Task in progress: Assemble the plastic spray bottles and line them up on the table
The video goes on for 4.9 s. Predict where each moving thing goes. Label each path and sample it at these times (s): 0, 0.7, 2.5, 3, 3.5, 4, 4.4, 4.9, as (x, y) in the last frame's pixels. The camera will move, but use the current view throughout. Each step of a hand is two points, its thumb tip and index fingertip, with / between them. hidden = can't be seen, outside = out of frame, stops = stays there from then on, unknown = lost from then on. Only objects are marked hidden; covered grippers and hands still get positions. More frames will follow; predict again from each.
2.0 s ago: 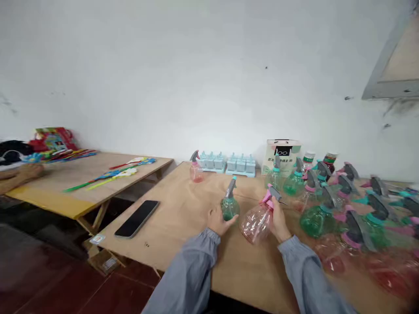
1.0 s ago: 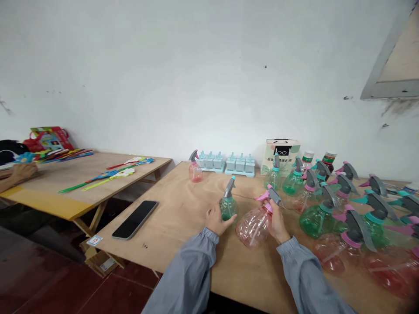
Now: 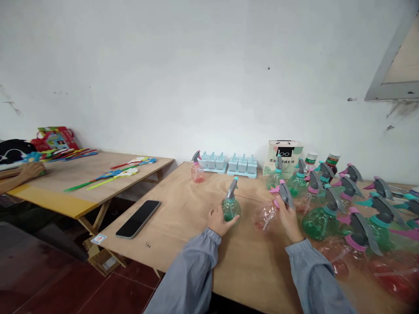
pink spray bottle: (198, 171) (198, 171) hidden (201, 176) (223, 207) (226, 209) stops
green spray bottle: (230, 205) (232, 205) (250, 219) (251, 219) (258, 222) (261, 228) stops
pink spray bottle: (269, 213) (278, 207) (280, 194) stops
right hand: (275, 196)/(274, 197) (276, 200)/(284, 190) (247, 207)/(253, 191) (247, 207)/(252, 193) (255, 201)/(252, 198) (264, 201)/(259, 200) (265, 203)/(259, 200) (266, 201)/(262, 203)

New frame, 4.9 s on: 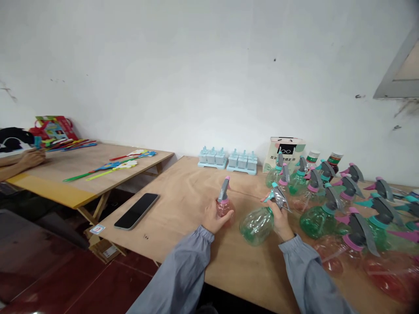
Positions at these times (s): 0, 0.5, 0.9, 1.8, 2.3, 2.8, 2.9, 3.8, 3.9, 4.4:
pink spray bottle: (223, 205) (224, 206) (225, 209) (228, 213) (233, 224) (235, 226) (235, 225) (233, 226) (234, 225) (229, 217)
green spray bottle: (259, 222) (259, 223) (289, 216) (287, 215) (279, 215) stops
left hand: (231, 211)/(223, 200) (230, 211)/(223, 200) (227, 210)/(223, 200) (235, 203)/(233, 184) (227, 196)/(233, 189) (232, 199)/(238, 193) (230, 196)/(233, 196) (233, 200)/(239, 194) (233, 200)/(238, 195) (229, 194)/(229, 188)
right hand: (265, 198)/(261, 199) (262, 201)/(259, 202) (286, 198)/(288, 194) (286, 204)/(289, 201) (279, 211)/(284, 205) stops

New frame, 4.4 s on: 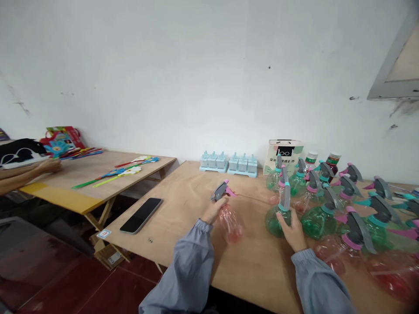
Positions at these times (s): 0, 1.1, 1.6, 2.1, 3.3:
pink spray bottle: (228, 218) (198, 189) (198, 179) (198, 169) (198, 169)
green spray bottle: (279, 218) (276, 219) (268, 218) (257, 218) (237, 220)
pink spray bottle: (278, 195) (278, 195) (278, 195) (278, 195) (279, 206)
left hand: (229, 197)/(229, 191) (203, 196)/(195, 184) unknown
right hand: (278, 213)/(282, 207) (274, 215)/(280, 208) (262, 226)/(274, 211) (252, 228)/(264, 211) (268, 207)/(287, 199)

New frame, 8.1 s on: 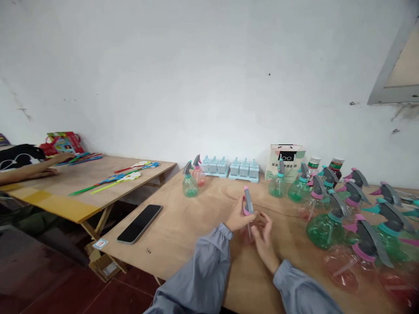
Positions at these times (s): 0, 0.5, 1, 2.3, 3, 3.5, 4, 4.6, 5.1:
pink spray bottle: (248, 223) (238, 218) (238, 219) (245, 227) (248, 232) (247, 228) (250, 229) (247, 230) (174, 203)
green spray bottle: (278, 184) (279, 179) (275, 203) (280, 223) stops
right hand: (255, 223)/(263, 212) (272, 175)/(286, 175) (267, 202)/(282, 195) (273, 228)/(290, 216) stops

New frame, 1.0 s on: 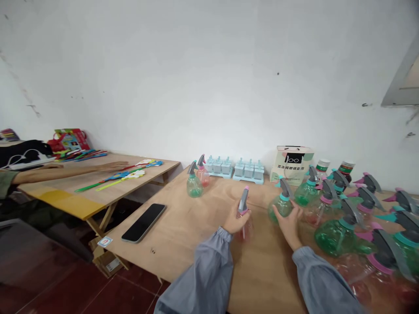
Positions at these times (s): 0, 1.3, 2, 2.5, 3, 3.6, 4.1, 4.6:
pink spray bottle: (244, 222) (252, 231) (255, 236) (254, 233) (257, 233) (254, 234) (179, 204) hidden
green spray bottle: (282, 207) (288, 228) stops
left hand: (252, 211)/(248, 198) (249, 207)/(250, 200) (254, 213)/(255, 203) (250, 209)/(250, 205) (250, 208)/(250, 207) (252, 209)/(251, 205) (184, 187)/(178, 184) unknown
right hand: (273, 205)/(288, 199) (279, 232)/(297, 220) stops

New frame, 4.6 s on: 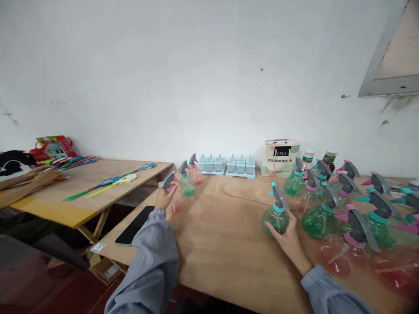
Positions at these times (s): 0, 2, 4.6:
green spray bottle: (276, 218) (245, 229) (174, 214)
pink spray bottle: (342, 249) (307, 253) (276, 216)
right hand: (269, 223)/(284, 210) (294, 256)/(302, 236) (272, 221)/(280, 207)

